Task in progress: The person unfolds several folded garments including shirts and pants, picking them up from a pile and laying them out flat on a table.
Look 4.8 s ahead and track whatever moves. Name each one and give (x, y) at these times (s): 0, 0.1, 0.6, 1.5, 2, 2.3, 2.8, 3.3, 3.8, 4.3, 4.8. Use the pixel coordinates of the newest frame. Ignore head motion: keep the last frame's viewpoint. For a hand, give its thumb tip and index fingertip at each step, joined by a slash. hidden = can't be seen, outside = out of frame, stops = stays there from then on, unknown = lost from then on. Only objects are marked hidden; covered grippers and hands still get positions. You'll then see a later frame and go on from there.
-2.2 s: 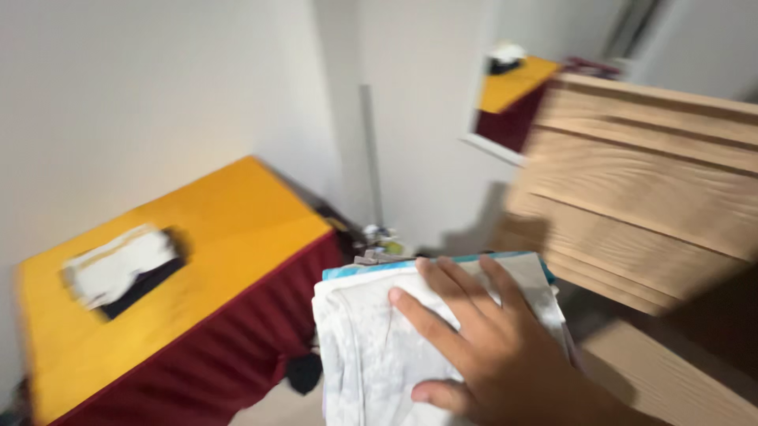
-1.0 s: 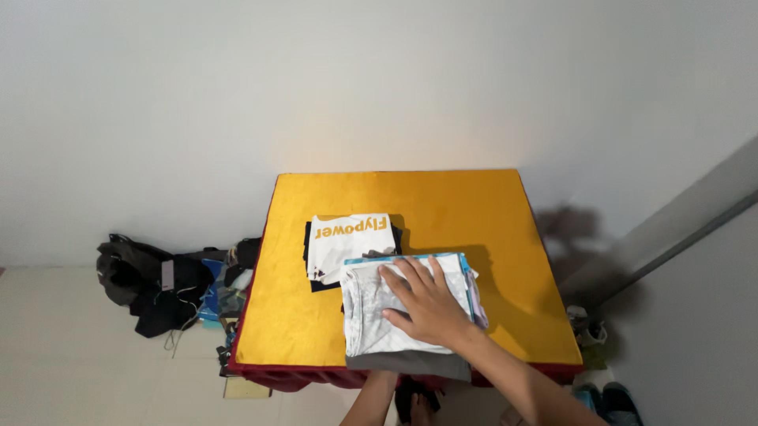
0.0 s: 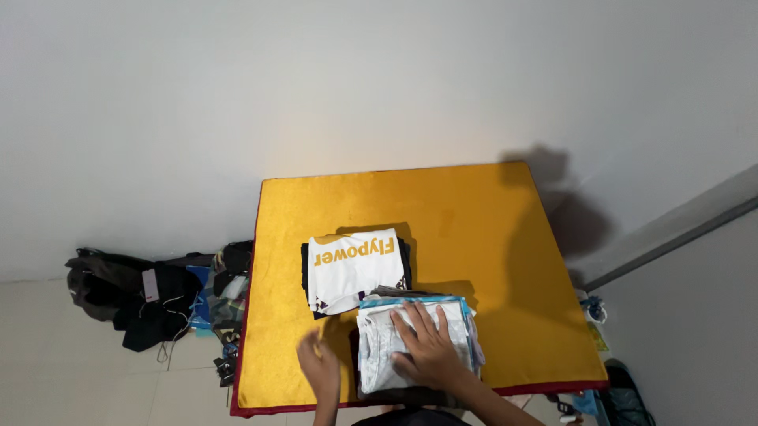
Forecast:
light blue patterned shirt: (415, 302) (422, 301) (411, 302) (434, 297) (457, 203) (450, 172) (446, 188) (467, 229) (452, 316) stops
white shirt with gray print: (412, 346) (416, 347) (424, 345) (437, 347) (468, 249) (461, 216) (473, 222) (471, 273) hidden hidden hidden
lilac shirt: hidden hidden hidden hidden hidden hidden hidden (493, 214) (461, 267) stops
white shirt with red trim: hidden hidden hidden hidden hidden hidden (463, 176) (473, 196) (475, 227) (472, 291) (463, 296)
dark gray pants: (409, 396) (409, 399) (424, 394) (453, 326) (465, 295) (460, 255) (458, 166) (464, 180) (464, 180) (472, 231) (466, 244)
maroon garment: (354, 349) (354, 349) (354, 349) (354, 349) (354, 349) (354, 349) (354, 349) (354, 349) (354, 349) (485, 204) (465, 220)
left hand: (331, 342)/(328, 334) (362, 326)/(359, 311) (396, 327)/(393, 305) (404, 331)/(390, 315) (434, 239)/(422, 233) (427, 211)/(424, 209) (433, 224)/(433, 213) (432, 210)/(442, 216) (435, 233)/(431, 210) (427, 222)/(429, 220) (400, 214)/(417, 221)
right hand: (393, 356)/(396, 314) (402, 348)/(398, 312) (441, 307)/(443, 296) (472, 327)/(486, 319) (511, 237)/(514, 228) (501, 203)/(501, 197) (509, 219)/(504, 208) (519, 206)/(508, 214) (500, 208)/(495, 212) (508, 204)/(492, 212) (509, 211)/(488, 224)

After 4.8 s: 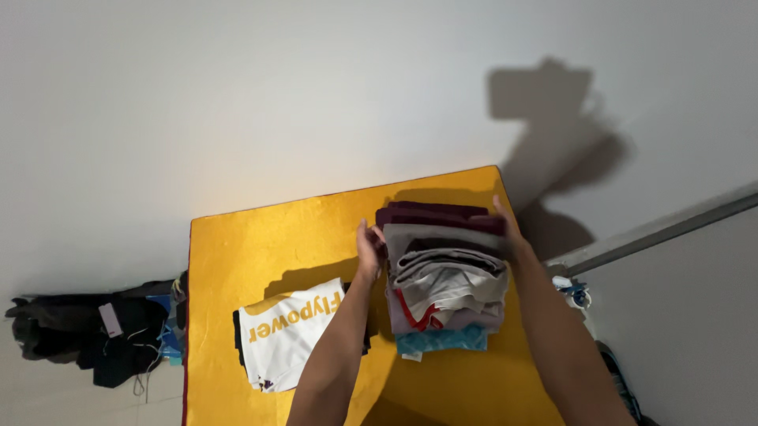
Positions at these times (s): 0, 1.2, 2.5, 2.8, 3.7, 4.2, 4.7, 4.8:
light blue patterned shirt: (442, 342) (442, 342) (442, 342) (442, 342) (442, 342) (442, 342) (442, 342) (399, 182)
lilac shirt: (468, 319) hidden (401, 193) (420, 213) (474, 287) stops
white shirt with red trim: (448, 296) hidden (474, 265) stops
dark gray pants: (445, 245) (429, 340) (399, 181) (399, 181) (420, 251) (422, 263) (435, 277) (436, 287)
maroon garment: (438, 215) (425, 271) (425, 173) stops
left hand: (366, 218)/(386, 221) (410, 301)/(402, 287) (380, 238)/(373, 229) (370, 241)/(378, 252) (370, 228)/(366, 219) (382, 241)/(365, 232) (402, 309)/(399, 302) (400, 324)/(399, 321)
right hand: (481, 196)/(461, 212) (467, 266)/(481, 259) (425, 205)/(428, 209) (447, 231)/(446, 232) (437, 214)/(453, 197) (426, 227)/(425, 224) (422, 209)/(423, 194) (420, 211)/(421, 201)

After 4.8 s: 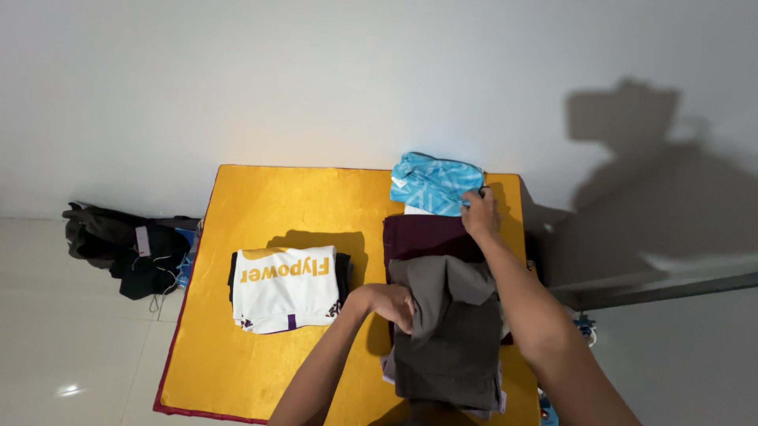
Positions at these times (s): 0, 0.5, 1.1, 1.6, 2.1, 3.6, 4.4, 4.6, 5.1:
light blue patterned shirt: (435, 185) (421, 271) (431, 223) (436, 199) (432, 205) (448, 200) (445, 205) (441, 206) (448, 213)
dark gray pants: (445, 331) (457, 304) stops
left hand: (409, 330)/(410, 325) (398, 251)/(391, 209) (442, 268)/(436, 240) (426, 237)/(427, 256) (427, 254)/(427, 248) (427, 273)/(425, 267) (440, 282)/(438, 281) (440, 285)/(435, 285) (419, 271)/(420, 269)
right hand: (460, 208)/(463, 196) (449, 235)/(446, 242) (470, 190)/(464, 186) (454, 244)/(462, 241) (446, 257)/(446, 255) (484, 242)/(471, 253) (469, 244)/(469, 255) (467, 245)/(468, 258) (470, 265)/(479, 270)

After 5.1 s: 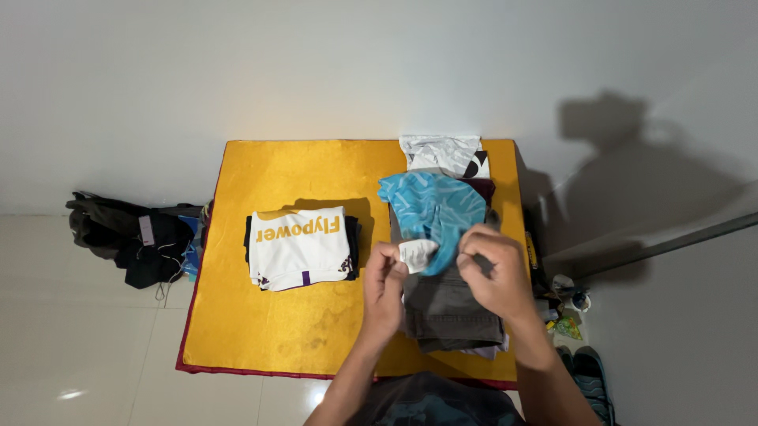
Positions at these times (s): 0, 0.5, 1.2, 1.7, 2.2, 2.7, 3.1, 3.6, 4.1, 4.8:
light blue patterned shirt: (434, 213) (432, 210) (436, 212) (436, 212) (429, 213) (432, 212) (429, 211) (427, 212) (420, 213) (413, 223)
left hand: (406, 263)/(407, 261) (418, 253)/(416, 251) (431, 266)/(427, 263) (430, 271)/(427, 261) (389, 252)/(391, 244) (383, 248)/(392, 243) (382, 255)/(394, 257) (430, 273)/(424, 263) (409, 237)/(407, 241) (433, 245)/(430, 235)
right hand: (457, 253)/(466, 258) (433, 261)/(434, 256) (448, 264)/(449, 265) (445, 263)/(443, 260) (457, 276)/(455, 275) (453, 253)/(459, 240) (446, 248)/(443, 245) (456, 236)/(449, 240) (443, 271)/(434, 260) (415, 283)/(399, 270)

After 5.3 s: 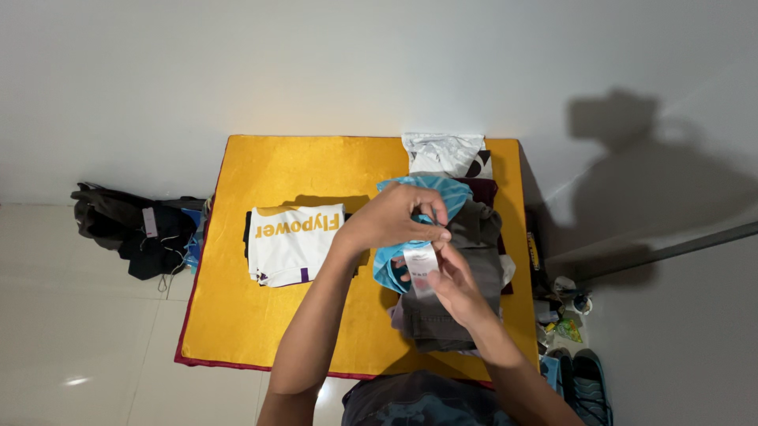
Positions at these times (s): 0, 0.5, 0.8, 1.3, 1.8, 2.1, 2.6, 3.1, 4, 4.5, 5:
light blue patterned shirt: (420, 219) (434, 205) (432, 204) (430, 215) (440, 212) (439, 210) (446, 251) (440, 257) (408, 254) stops
white and purple Flypower jersey: (296, 244) (296, 244) (296, 244) (296, 244) (296, 244) (296, 244) (296, 244) (296, 244) (296, 244) (250, 238) (246, 275)
left hand: (448, 238)/(441, 224) (434, 234)/(431, 226) (424, 250)/(423, 240) (424, 250)/(425, 239) (423, 251)/(422, 242) (418, 238)/(417, 230) (485, 363)/(484, 362) (411, 248)/(388, 226) (370, 244)/(362, 224) (296, 258)/(299, 232) (284, 238)/(287, 237)
right hand: (428, 276)/(410, 249) (436, 257)/(426, 252) (434, 255)/(430, 260) (436, 248)/(437, 247) (452, 242)/(444, 246) (454, 253)/(447, 260) (439, 247)/(450, 216) (452, 230)/(470, 211) (400, 206)/(399, 203) (335, 242)/(331, 229) (332, 206)/(334, 207)

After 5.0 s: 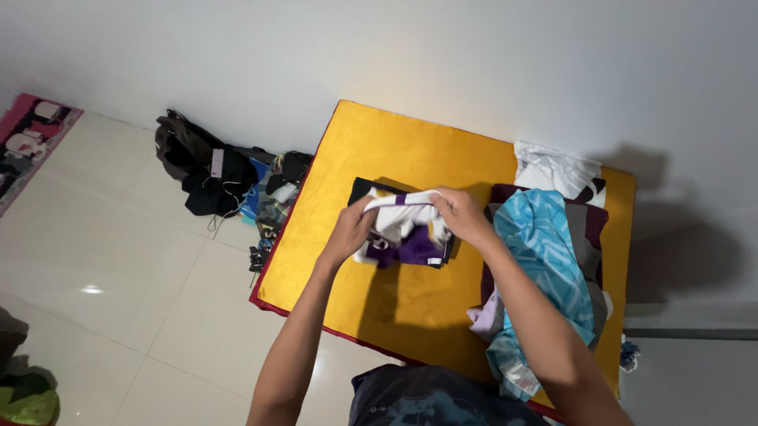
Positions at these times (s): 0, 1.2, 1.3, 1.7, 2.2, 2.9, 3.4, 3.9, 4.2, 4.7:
white and purple Flypower jersey: (403, 227) (434, 235) (434, 248) (417, 287) (421, 298) stops
charcoal black garment: (365, 193) (365, 193) (365, 193) (365, 193) (413, 210) (437, 219) (432, 224) (431, 230) (438, 241) (479, 230)
left hand: (378, 211)/(379, 211) (395, 236)/(401, 224) (404, 254)/(405, 238) (380, 275)/(361, 249) (384, 227)/(376, 228) (408, 227)/(404, 214) (407, 221)/(412, 222) (380, 227)/(363, 215) (407, 238)/(385, 215) (413, 259)/(396, 245)
right hand: (430, 200)/(428, 201) (463, 228)/(455, 211) (458, 239)/(456, 229) (463, 269)/(468, 244) (410, 263)/(414, 223) (465, 216)/(454, 215) (419, 235)/(427, 212) (460, 212)/(449, 210) (463, 215)/(449, 212) (539, 186)/(528, 182)

